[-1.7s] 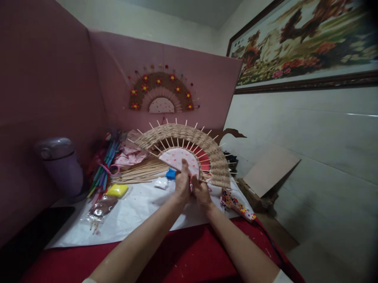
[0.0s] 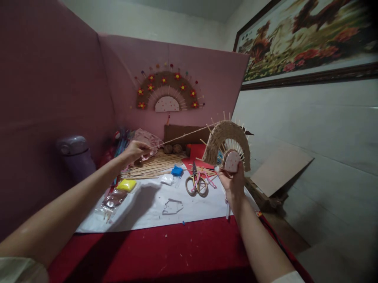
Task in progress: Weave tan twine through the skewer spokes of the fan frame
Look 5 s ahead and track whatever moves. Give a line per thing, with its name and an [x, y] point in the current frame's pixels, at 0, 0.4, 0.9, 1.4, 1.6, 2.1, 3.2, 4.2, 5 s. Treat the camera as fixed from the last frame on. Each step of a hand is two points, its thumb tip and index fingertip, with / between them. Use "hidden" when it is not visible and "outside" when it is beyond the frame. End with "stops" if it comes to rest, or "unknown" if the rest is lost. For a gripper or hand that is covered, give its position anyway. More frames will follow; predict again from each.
woven skewer fan frame: [229, 136] [232, 136] [228, 138] [219, 137] [212, 139] [194, 146] [195, 148] [200, 145] [199, 145]
tan twine strand: [179, 138] [178, 144] [161, 119] [167, 153] [179, 141] [169, 151] [164, 159] stops
left hand: [154, 151]/[152, 152] [152, 164]/[149, 165] [135, 108]/[137, 115] [150, 142]/[150, 141] [176, 137]/[179, 134] [178, 152]/[178, 150] [163, 156]/[169, 163] [165, 160]/[167, 164] [166, 162]/[164, 166]
right hand: [240, 161]/[236, 159] [241, 161]/[237, 159] [239, 160]/[235, 159] [234, 160]/[229, 158] [228, 161]/[222, 159] [214, 162]/[209, 162] [216, 163]/[211, 163] [220, 161]/[214, 163] [219, 162]/[215, 163]

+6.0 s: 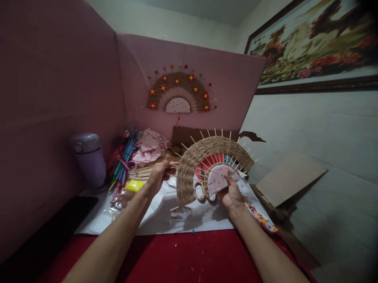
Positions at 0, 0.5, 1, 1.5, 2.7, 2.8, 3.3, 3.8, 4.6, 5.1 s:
woven skewer fan frame: [212, 151] [217, 151] [220, 149] [223, 148] [226, 149] [227, 150] [227, 150] [230, 150] [230, 150] [225, 152]
tan twine strand: [174, 164] [180, 165] [179, 166] [181, 167] [184, 171] [184, 173] [185, 175] [188, 177] [188, 173] [183, 171]
left hand: [170, 157]/[179, 166] [181, 168]/[183, 167] [178, 167]/[179, 168] [180, 170]/[181, 172] [185, 174]/[186, 176] [184, 174]/[185, 176] [186, 176]/[184, 178] [187, 179]/[186, 181] [186, 177]/[187, 178] [182, 172]/[181, 173]
right hand: [225, 170]/[223, 170] [229, 169]/[226, 169] [230, 168]/[228, 168] [234, 168]/[230, 168] [239, 168]/[234, 168] [239, 169]/[234, 168] [239, 168]/[234, 168] [242, 169]/[237, 168] [243, 169]/[237, 168] [236, 171]/[233, 169]

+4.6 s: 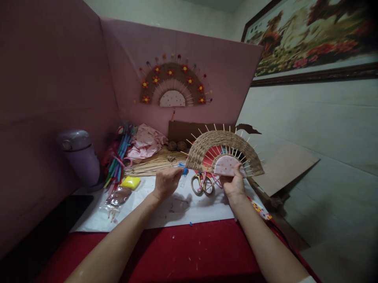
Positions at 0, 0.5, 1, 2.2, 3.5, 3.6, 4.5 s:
woven skewer fan frame: [226, 143] [221, 146] [216, 149] [211, 149] [205, 153] [205, 153] hidden
tan twine strand: [184, 167] [179, 165] [176, 165] [177, 166] [173, 164] stops
left hand: [182, 171]/[183, 173] [178, 167]/[177, 168] [175, 166]/[173, 168] [176, 169]/[177, 169] [171, 165]/[169, 167] stops
right hand: [238, 161]/[232, 160] [232, 163]/[229, 162] [226, 164]/[224, 163] [223, 164]/[221, 163] [219, 166]/[218, 165] [219, 166]/[218, 165] unknown

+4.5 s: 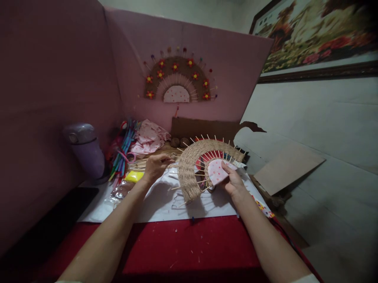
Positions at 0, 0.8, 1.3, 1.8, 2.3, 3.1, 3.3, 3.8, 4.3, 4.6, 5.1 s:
woven skewer fan frame: hidden [197, 154] [195, 157] [194, 157] [192, 159] [188, 169] [187, 173] [187, 175] [187, 177] stops

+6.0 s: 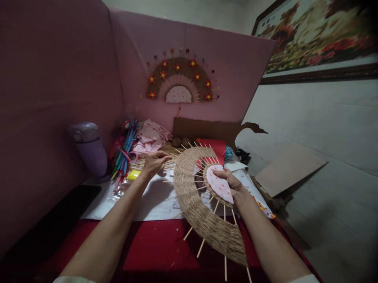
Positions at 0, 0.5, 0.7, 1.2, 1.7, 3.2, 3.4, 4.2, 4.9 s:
woven skewer fan frame: [188, 186] [187, 187] [187, 188] [188, 191] [188, 193] [201, 166] [200, 166] [204, 157] [207, 152]
tan twine strand: [171, 157] [171, 157] [171, 158] [171, 159] [171, 162] [178, 163] [181, 165] [173, 155] [180, 157]
left hand: [172, 157]/[170, 159] [172, 159]/[168, 160] [172, 160]/[168, 160] [170, 159]/[170, 160] [172, 164]/[169, 165] [178, 164]/[177, 160] [180, 167]/[179, 165] [168, 157]/[166, 156] [177, 165]/[176, 160]
right hand: [212, 174]/[208, 173] [211, 176]/[208, 174] [211, 176]/[208, 176] [211, 177]/[208, 176] [212, 178]/[207, 178] [222, 166]/[217, 167] [222, 166]/[218, 166] [226, 164]/[223, 163] [228, 164]/[225, 163]

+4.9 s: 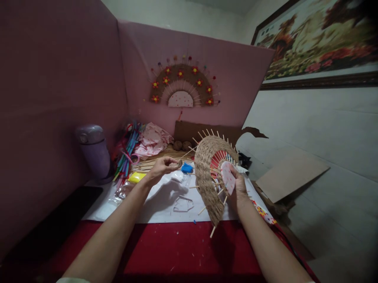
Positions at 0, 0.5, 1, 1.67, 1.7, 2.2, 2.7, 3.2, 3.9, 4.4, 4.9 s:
woven skewer fan frame: [208, 156] [209, 153] [211, 152] [214, 150] [214, 150] [217, 149] [213, 150] [197, 160] [192, 166] [195, 170] [195, 170]
tan twine strand: [182, 160] [176, 155] [176, 157] [181, 153] [181, 153] [180, 155] [176, 151] [165, 159] [158, 159] [167, 164] [165, 170]
left hand: [179, 168]/[178, 163] [166, 163]/[169, 152] [169, 162]/[167, 160] [170, 161]/[166, 161] [170, 161]/[165, 162] [166, 158]/[167, 158] [158, 155]/[155, 157] [156, 153]/[153, 158] [155, 148]/[153, 153] [165, 159]/[162, 161] [166, 170]/[163, 173]

